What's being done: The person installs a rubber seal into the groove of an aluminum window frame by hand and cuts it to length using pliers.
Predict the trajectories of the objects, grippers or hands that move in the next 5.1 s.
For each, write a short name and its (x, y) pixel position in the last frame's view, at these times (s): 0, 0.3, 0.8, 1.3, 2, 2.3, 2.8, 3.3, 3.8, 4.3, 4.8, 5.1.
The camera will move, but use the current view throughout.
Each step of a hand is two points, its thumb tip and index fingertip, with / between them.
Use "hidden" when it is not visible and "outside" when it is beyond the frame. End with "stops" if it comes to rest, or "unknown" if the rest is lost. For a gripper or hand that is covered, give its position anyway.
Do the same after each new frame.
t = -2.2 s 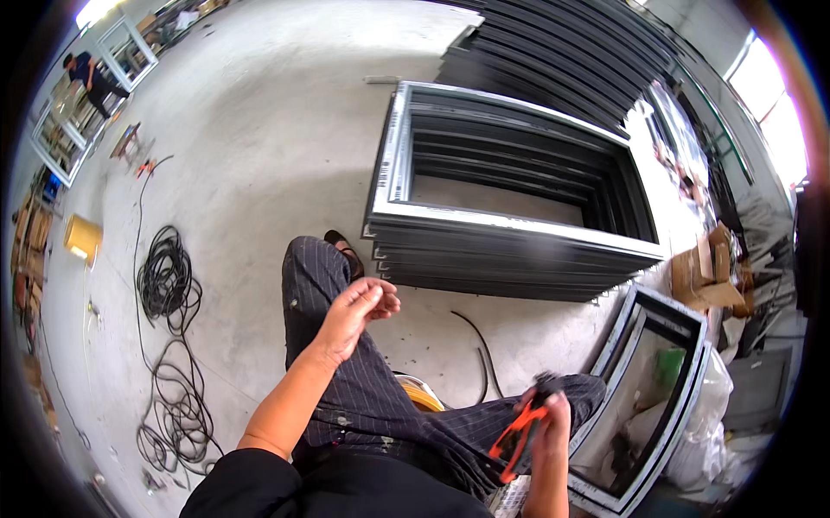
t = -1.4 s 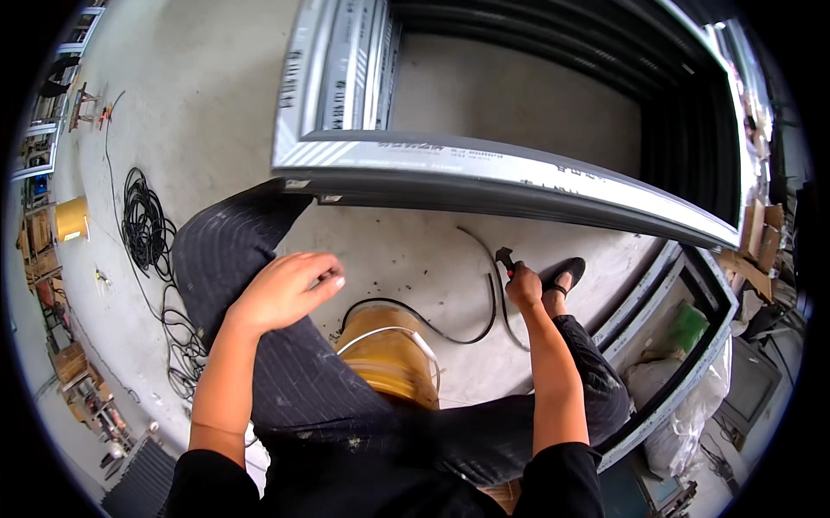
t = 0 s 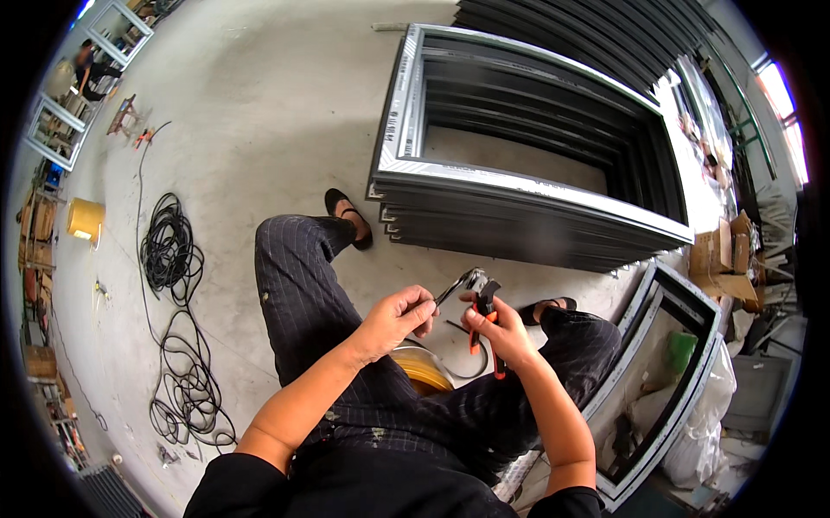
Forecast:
orange-handled cutting pliers: (484, 317) (453, 322) (443, 308) (448, 310) (445, 316) (441, 315) (444, 317) (444, 317) (459, 306) hidden hidden hidden
short black rubber seal strip: (450, 290) (458, 283) (423, 293) (430, 290) (434, 297) (434, 299) (442, 303) (440, 311) (412, 315) (378, 280) (418, 194) (434, 161)
aluminum window frame: (532, 129) (532, 129) (532, 129) (532, 129) (532, 129) (532, 129) (532, 129) (532, 129) (532, 129) (532, 129) (550, 113) (550, 128)
left hand: (433, 306)/(436, 315) (421, 313)/(418, 304) (405, 306)/(402, 299) (415, 306)/(426, 313) (416, 312)/(416, 302) (414, 314)/(413, 301) (420, 315)/(419, 306) (421, 312)/(419, 308) (407, 305)/(404, 304) (382, 283)/(393, 282) (430, 159)/(420, 158) (433, 174)/(423, 175)
right hand: (466, 313)/(465, 300) (436, 334)/(451, 331) (431, 325)/(443, 304) (438, 328)/(450, 312) (436, 335)/(449, 324) (433, 334)/(442, 316) (435, 334)/(445, 317) (434, 333)/(452, 331) (458, 321)/(474, 322) (472, 460)/(482, 440) (553, 245)/(564, 241) (558, 220)/(575, 225)

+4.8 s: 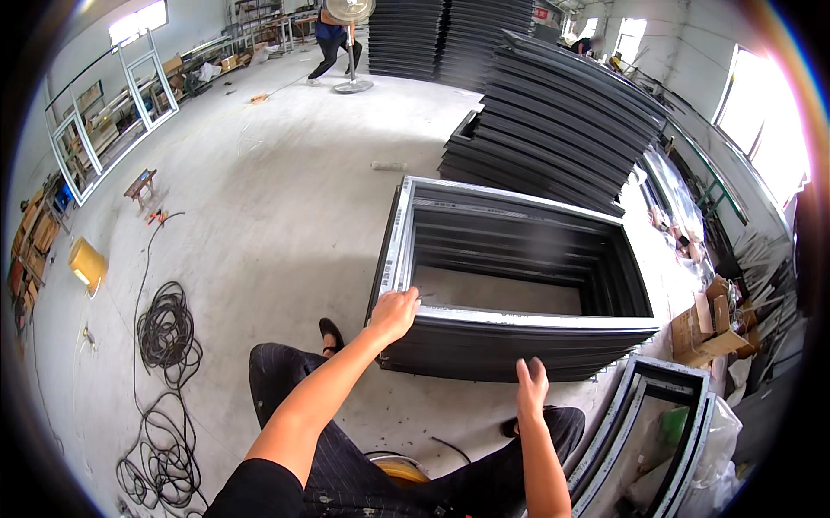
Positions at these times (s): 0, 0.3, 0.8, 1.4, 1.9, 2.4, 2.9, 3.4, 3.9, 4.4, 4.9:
short black rubber seal strip: (409, 329) (420, 305) (416, 354) (380, 393) (371, 396) (374, 401) (372, 399) (375, 402) (379, 402) (374, 398) (365, 404)
aluminum window frame: (514, 256) (516, 267) (508, 282) stops
left hand: (418, 300)/(411, 299) (420, 312)/(413, 313) (424, 355)/(415, 356) (366, 386)/(376, 385) (357, 384)/(363, 386) (361, 385)/(364, 388) (364, 390)/(368, 389) (367, 393)/(370, 391) (364, 380)/(362, 381) (369, 372)/(364, 367) (364, 377)/(359, 367)
right hand: (521, 362)/(533, 358) (525, 342)/(543, 344) (537, 357)/(546, 355) (407, 419)/(414, 414) (396, 419)/(400, 416) (394, 421)/(398, 418) (397, 422)/(402, 418) (396, 424)/(401, 420) (393, 427)/(398, 414) (385, 427)/(386, 414) (379, 429)/(376, 421)

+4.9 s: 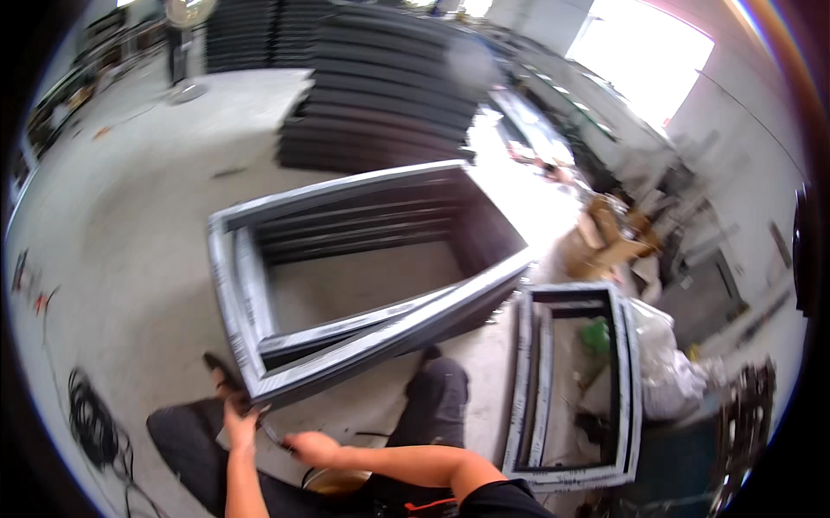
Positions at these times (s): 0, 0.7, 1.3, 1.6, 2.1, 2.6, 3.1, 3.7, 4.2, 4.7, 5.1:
short black rubber seal strip: (268, 431) (264, 429) (269, 427) (273, 426) (272, 424) (280, 403) (287, 402) (285, 399) (287, 401) (286, 400) (301, 397)
left hand: (255, 405)/(246, 396) (249, 403)/(248, 403) (252, 384)/(256, 388) (252, 375)/(256, 378) (251, 388)/(258, 393) (265, 412)/(268, 407) (268, 403)/(272, 406) (264, 400)/(271, 405) (267, 400)/(272, 406) (271, 402)/(275, 405) (277, 400)/(284, 404)
right hand: (293, 452)/(287, 444) (291, 448)/(286, 442) (293, 453)/(289, 444) (297, 449)/(293, 440) (299, 438)/(294, 429) (301, 400)/(299, 396) (306, 400)/(304, 397) (304, 400)/(307, 398) (300, 400)/(304, 398) (300, 400)/(304, 397) (332, 398)/(327, 391)

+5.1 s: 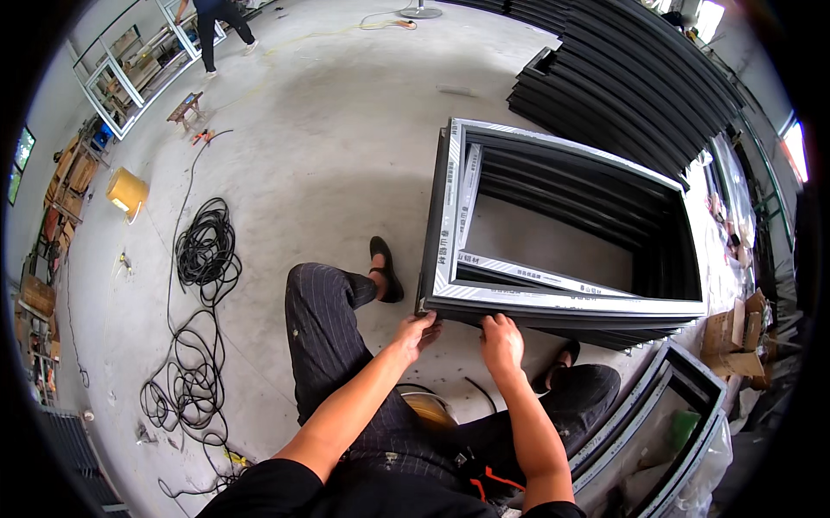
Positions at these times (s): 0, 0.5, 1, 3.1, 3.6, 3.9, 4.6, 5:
short black rubber seal strip: (459, 319) (509, 300) (463, 256) (484, 272) (486, 275) (485, 279) (494, 285) hidden
aluminum window frame: (568, 223) (560, 215) (521, 208) (544, 209) (541, 213) (527, 211) (540, 210) (539, 212)
left hand: (433, 311)/(436, 318) (425, 293)/(424, 298) (372, 221)/(372, 229) (464, 256)/(462, 273) (448, 247)/(452, 256) (462, 254)/(460, 263) (489, 275)/(486, 283) (501, 281)/(499, 290)
right hand: (489, 334)/(488, 326) (577, 286)/(585, 288) (529, 268)/(537, 267) (516, 294)/(517, 287) (528, 297)/(527, 296) (525, 300)/(525, 301) (515, 304)/(516, 299) (566, 282)/(568, 281)

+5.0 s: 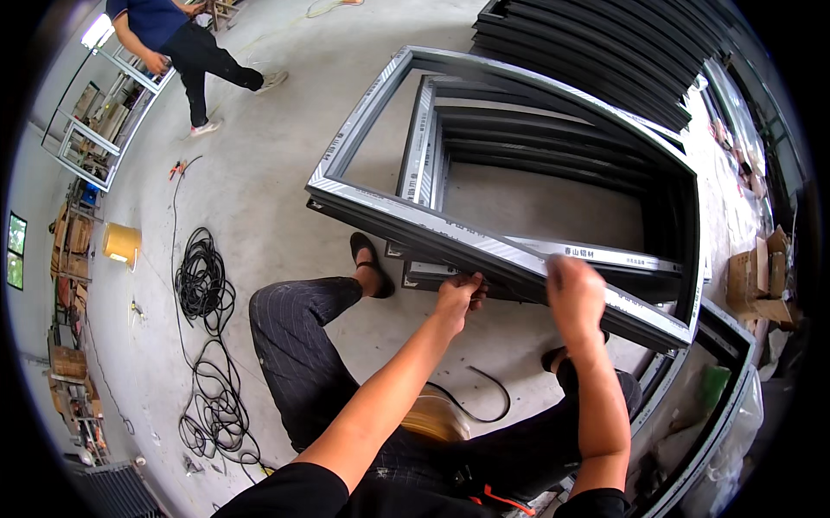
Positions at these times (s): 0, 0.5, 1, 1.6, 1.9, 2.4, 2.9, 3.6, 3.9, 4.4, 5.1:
long black rubber seal strip: (480, 420) (480, 420) (480, 420) (480, 420) (480, 420) (480, 420) (480, 420) (480, 420) (480, 420) (480, 420) (450, 396)
aluminum window frame: (516, 179) (527, 180) (525, 182) (538, 190) (537, 186) (513, 183) (524, 184) (530, 179) (519, 186) (529, 199) (529, 199)
left hand: (480, 272)/(480, 281) (497, 279)/(491, 289) (507, 285)/(500, 295) (430, 249)/(430, 260) (501, 280)/(496, 288) (499, 275)/(501, 291) (394, 232)/(394, 247) (404, 232)/(400, 238) (389, 182)/(377, 190) (382, 248)/(386, 257) (412, 292)/(405, 291)
right hand: (553, 270)/(555, 268) (577, 265)/(585, 269) (567, 261)/(575, 269) (573, 268)/(580, 276) (571, 266)/(579, 275) (578, 273)/(589, 274) (619, 290)/(629, 290) (608, 297)/(617, 304) (560, 305)/(573, 306) (485, 399)/(481, 395) (487, 386)/(491, 384)

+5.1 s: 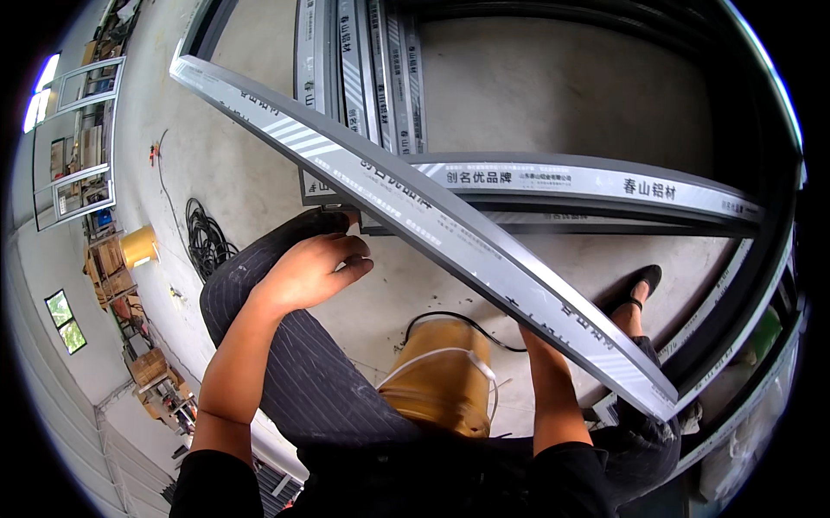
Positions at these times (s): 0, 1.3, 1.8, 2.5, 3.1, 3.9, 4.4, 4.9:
long black rubber seal strip: (477, 326) (591, 467) (458, 393) (414, 337) (421, 334) (425, 327) (432, 323) (430, 330)
aluminum window frame: (506, 117) (506, 117) (525, 43) (501, 31) stops
left hand: (366, 269)/(362, 261) (637, 426)/(647, 419) (417, 228)/(427, 226) (406, 181)/(433, 193) (408, 184)/(427, 192) (419, 178)/(436, 201) (425, 173)/(444, 191) (420, 183)/(441, 196)

